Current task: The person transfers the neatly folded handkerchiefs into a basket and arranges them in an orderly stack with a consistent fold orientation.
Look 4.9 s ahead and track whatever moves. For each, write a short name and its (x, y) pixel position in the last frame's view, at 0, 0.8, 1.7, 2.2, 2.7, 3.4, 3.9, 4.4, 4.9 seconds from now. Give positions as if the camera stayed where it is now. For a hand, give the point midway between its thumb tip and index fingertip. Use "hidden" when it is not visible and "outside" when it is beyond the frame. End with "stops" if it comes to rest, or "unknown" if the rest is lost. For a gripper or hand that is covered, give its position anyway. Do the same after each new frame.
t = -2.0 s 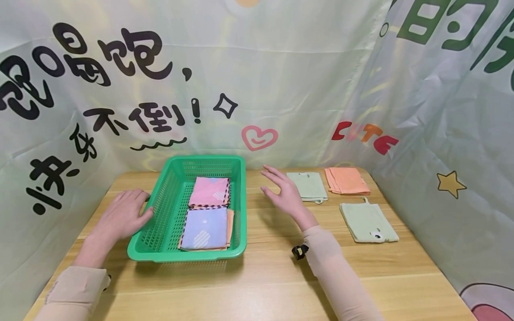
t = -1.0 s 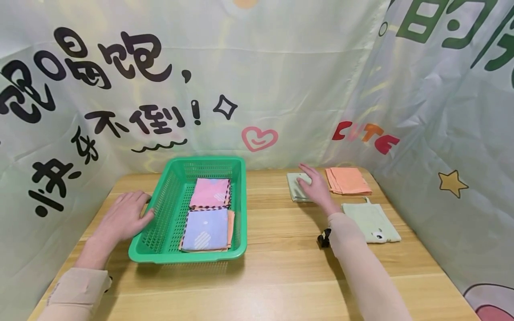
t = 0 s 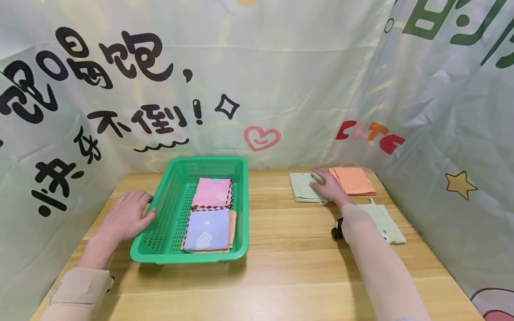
pale green folded handkerchief: (308, 187) (309, 188) (308, 193) (304, 192) (299, 189) (291, 182) (282, 175) (269, 170) (255, 167)
right hand: (316, 176) (317, 181) (313, 186) (309, 185) (304, 181) (297, 174) (289, 168) (276, 161) (262, 157)

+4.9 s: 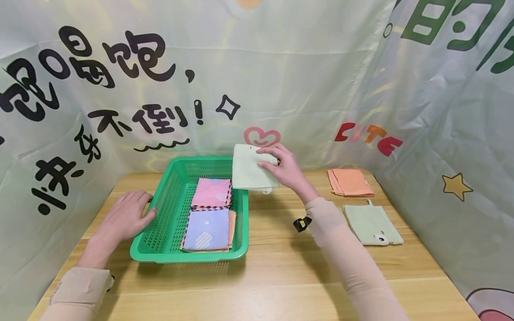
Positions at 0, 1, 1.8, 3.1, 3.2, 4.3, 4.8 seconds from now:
pale green folded handkerchief: (255, 167) (219, 178) (215, 188) (220, 191) stops
right hand: (262, 158) (224, 169) (222, 179) (230, 173) (232, 172) (280, 171) (301, 175)

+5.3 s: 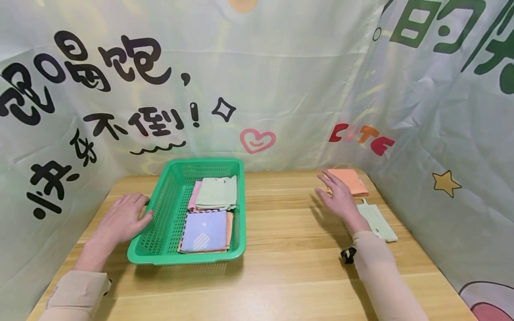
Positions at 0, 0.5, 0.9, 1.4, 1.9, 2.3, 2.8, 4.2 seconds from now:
pale green handkerchief with cartoon eye: (373, 221) (373, 221) (373, 221) (373, 221) (366, 222) (366, 222) (361, 222) (326, 208)
right hand: (323, 182) (347, 191) (361, 198) (371, 207) (370, 210) (369, 210) (365, 207) (333, 193)

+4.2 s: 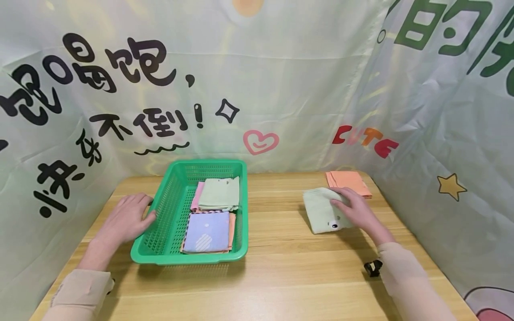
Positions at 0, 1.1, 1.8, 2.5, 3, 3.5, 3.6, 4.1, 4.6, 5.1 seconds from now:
pale green handkerchief with cartoon eye: (328, 210) (300, 191) (276, 188) (249, 189) (225, 197) (213, 212) (209, 214) (197, 224) (197, 230) (200, 232)
right hand: (336, 195) (308, 177) (286, 171) (258, 172) (234, 179) (221, 193) (218, 195) (207, 210) (204, 212) (213, 219)

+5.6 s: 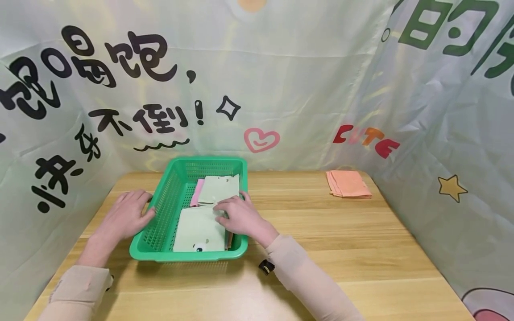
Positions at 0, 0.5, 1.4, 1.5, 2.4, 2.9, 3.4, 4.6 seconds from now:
right hand: (218, 216) (226, 203) (293, 174) (301, 172) (351, 171) (364, 174) (368, 183) (364, 188)

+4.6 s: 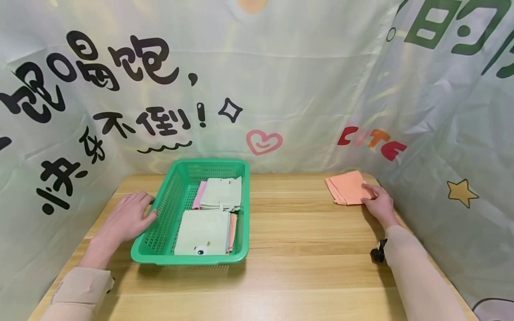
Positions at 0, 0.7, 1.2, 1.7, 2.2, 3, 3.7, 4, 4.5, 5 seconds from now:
orange folded handkerchief: (349, 188) (345, 187) (338, 183) (327, 177) (309, 173) (276, 172) (235, 173) (222, 176) (210, 186) (216, 186)
right hand: (369, 191) (370, 185) (361, 180) (350, 174) (333, 171) (299, 169) (258, 167) (244, 169) (228, 175) (233, 175)

